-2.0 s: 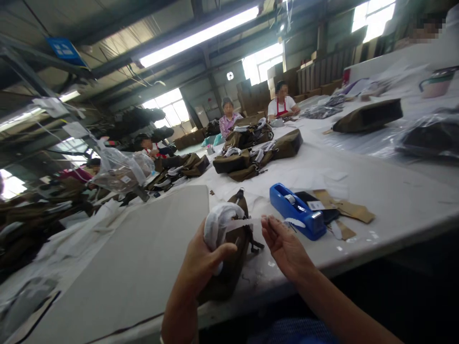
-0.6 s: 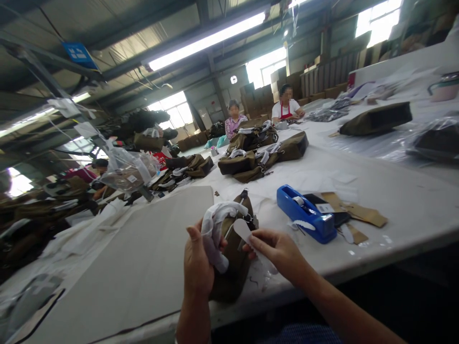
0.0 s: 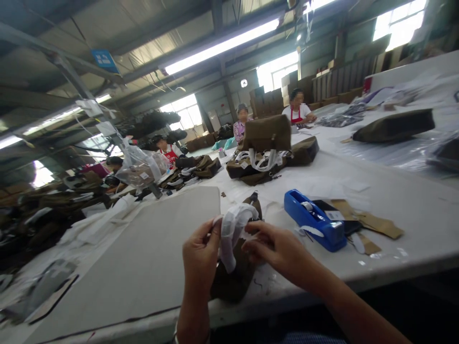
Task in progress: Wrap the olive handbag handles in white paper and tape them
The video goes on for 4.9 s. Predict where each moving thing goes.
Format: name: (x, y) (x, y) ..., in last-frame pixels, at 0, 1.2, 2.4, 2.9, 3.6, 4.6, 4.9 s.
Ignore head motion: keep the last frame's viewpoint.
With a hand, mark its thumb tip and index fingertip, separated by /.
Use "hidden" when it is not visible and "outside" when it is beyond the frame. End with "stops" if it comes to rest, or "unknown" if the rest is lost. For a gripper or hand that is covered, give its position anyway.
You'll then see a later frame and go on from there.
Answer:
olive handbag: (238, 256) (243, 264) (249, 252) (248, 239) (237, 235) (236, 240) (236, 240)
white serrated tie strip: (231, 225) (235, 220) (253, 234) (242, 235) (227, 237) stops
left hand: (224, 223)/(225, 218) (233, 226)/(238, 215) (243, 223)/(236, 211) (224, 216)/(213, 199) (249, 256)/(256, 252) (276, 281)/(282, 282) (285, 285)/(288, 281)
right hand: (246, 245)/(242, 234) (234, 222)/(233, 230) (270, 217)/(263, 205) (277, 251)/(277, 239) (297, 246)/(292, 247) (320, 264)/(314, 246) (299, 284)/(284, 271)

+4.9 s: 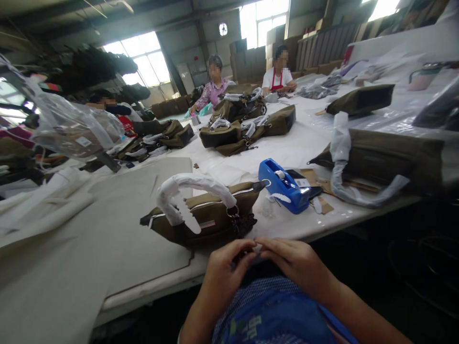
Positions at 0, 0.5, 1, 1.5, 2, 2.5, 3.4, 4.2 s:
leopard-print bag charm: (244, 225) (247, 224) (245, 232) (245, 232) (239, 227) (242, 233) (235, 228) (233, 225)
left hand: (254, 254)/(257, 249) (234, 233)/(234, 229) (241, 230)/(234, 227) (241, 231)/(234, 227) (231, 224)/(230, 218) (240, 228)/(240, 217) (232, 228)/(230, 221) (231, 217)/(228, 214)
right hand: (267, 251)/(254, 241) (252, 233)/(249, 235) (272, 221)/(265, 219) (272, 219)/(265, 217) (261, 217)/(254, 214) (243, 227)/(239, 222) (243, 223)/(239, 227) (239, 220)/(234, 216)

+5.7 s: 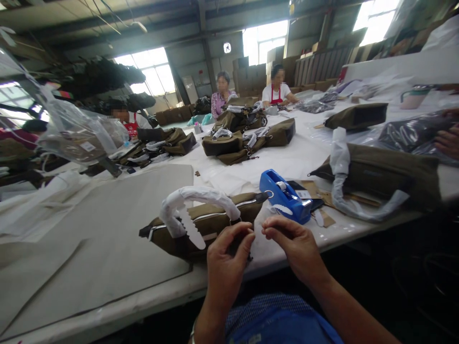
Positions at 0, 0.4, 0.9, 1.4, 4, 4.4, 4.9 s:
white wrapping paper sheet: hidden hidden hidden hidden (289, 145) (300, 277) (254, 261)
left hand: (252, 236)/(252, 228) (254, 238)/(253, 228) (251, 239)/(249, 232) (248, 240)/(249, 238) unknown
right hand: (263, 232)/(264, 229) (259, 236)/(261, 234) (258, 239)/(256, 239) (253, 238)/(251, 242) (303, 141)/(303, 129) (306, 252)/(293, 241) (257, 240)/(247, 238)

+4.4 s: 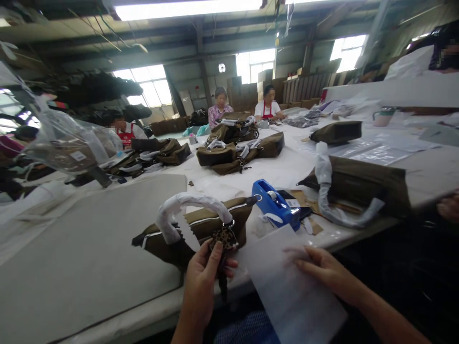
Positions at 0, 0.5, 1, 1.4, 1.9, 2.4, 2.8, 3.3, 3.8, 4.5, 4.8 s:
leopard-print bag charm: (224, 242) (229, 249) (231, 253) (235, 259) (239, 259) (237, 258) (230, 252) hidden hidden hidden hidden
white wrapping paper sheet: (290, 285) (246, 270) (244, 270) (241, 269) (242, 274) (242, 281) (232, 271) (230, 263) (227, 261) (226, 282) (231, 284)
left hand: (224, 242)/(226, 242) (235, 253)/(233, 248) (236, 256)/(238, 256) (206, 269)/(201, 263) (234, 253)/(234, 248) (232, 255)/(230, 253) (234, 260)/(229, 250) (227, 265)/(221, 247) (226, 262)/(223, 249) (215, 268)/(215, 259) (233, 261)/(235, 259)
right hand: (295, 259)/(283, 249) (249, 249)/(239, 247) (243, 244)/(234, 249) (236, 249)/(228, 240) (239, 247)/(232, 243) (245, 260)/(237, 254) (237, 261)/(238, 256) (233, 250)/(240, 263) (230, 250)/(237, 264) (233, 246)/(240, 262) (233, 248)/(238, 263)

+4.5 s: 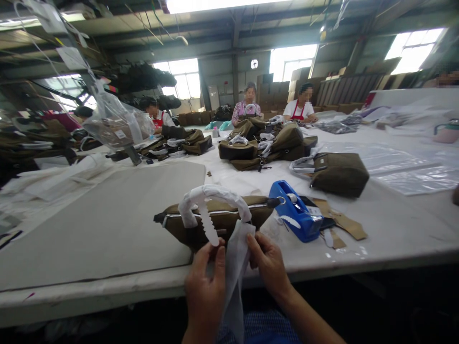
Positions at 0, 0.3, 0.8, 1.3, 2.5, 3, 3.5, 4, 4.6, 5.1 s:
left hand: (228, 251)/(228, 244) (247, 249)/(247, 250) (246, 250)/(245, 246) (249, 255)/(246, 249) (249, 250)/(243, 247) (248, 251)/(243, 247) (247, 250)/(243, 248) (247, 250)/(243, 248) (250, 250)/(247, 247) (248, 253)/(247, 249)
right hand: (248, 236)/(251, 254) (248, 238)/(249, 254) (247, 247)/(245, 253) (248, 239)/(256, 259) (272, 228)/(269, 233) (304, 207)/(303, 210) (324, 208)/(323, 212) (321, 228)/(320, 231) (272, 259)/(269, 259) (246, 235)/(254, 243)

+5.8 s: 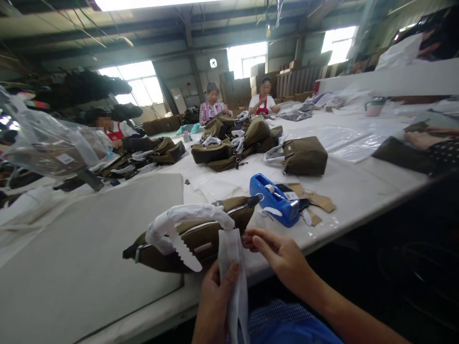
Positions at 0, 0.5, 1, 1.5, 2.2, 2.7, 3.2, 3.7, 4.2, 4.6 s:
left hand: (238, 261)/(238, 259) (239, 255)/(240, 254) (242, 253)/(239, 260) (241, 294)/(232, 280) (235, 288)/(228, 281) (237, 286)/(229, 280) (237, 289)/(229, 278) (238, 293)/(227, 275) (237, 299)/(227, 282) (237, 297)/(226, 280)
right hand: (251, 238)/(243, 234) (247, 288)/(242, 272) (248, 313)/(244, 306) (243, 296)/(246, 301) (285, 192)/(284, 195) (296, 208)/(298, 211) (294, 209)/(297, 212) (248, 290)/(250, 292) (234, 288)/(242, 291) (237, 281)/(248, 284)

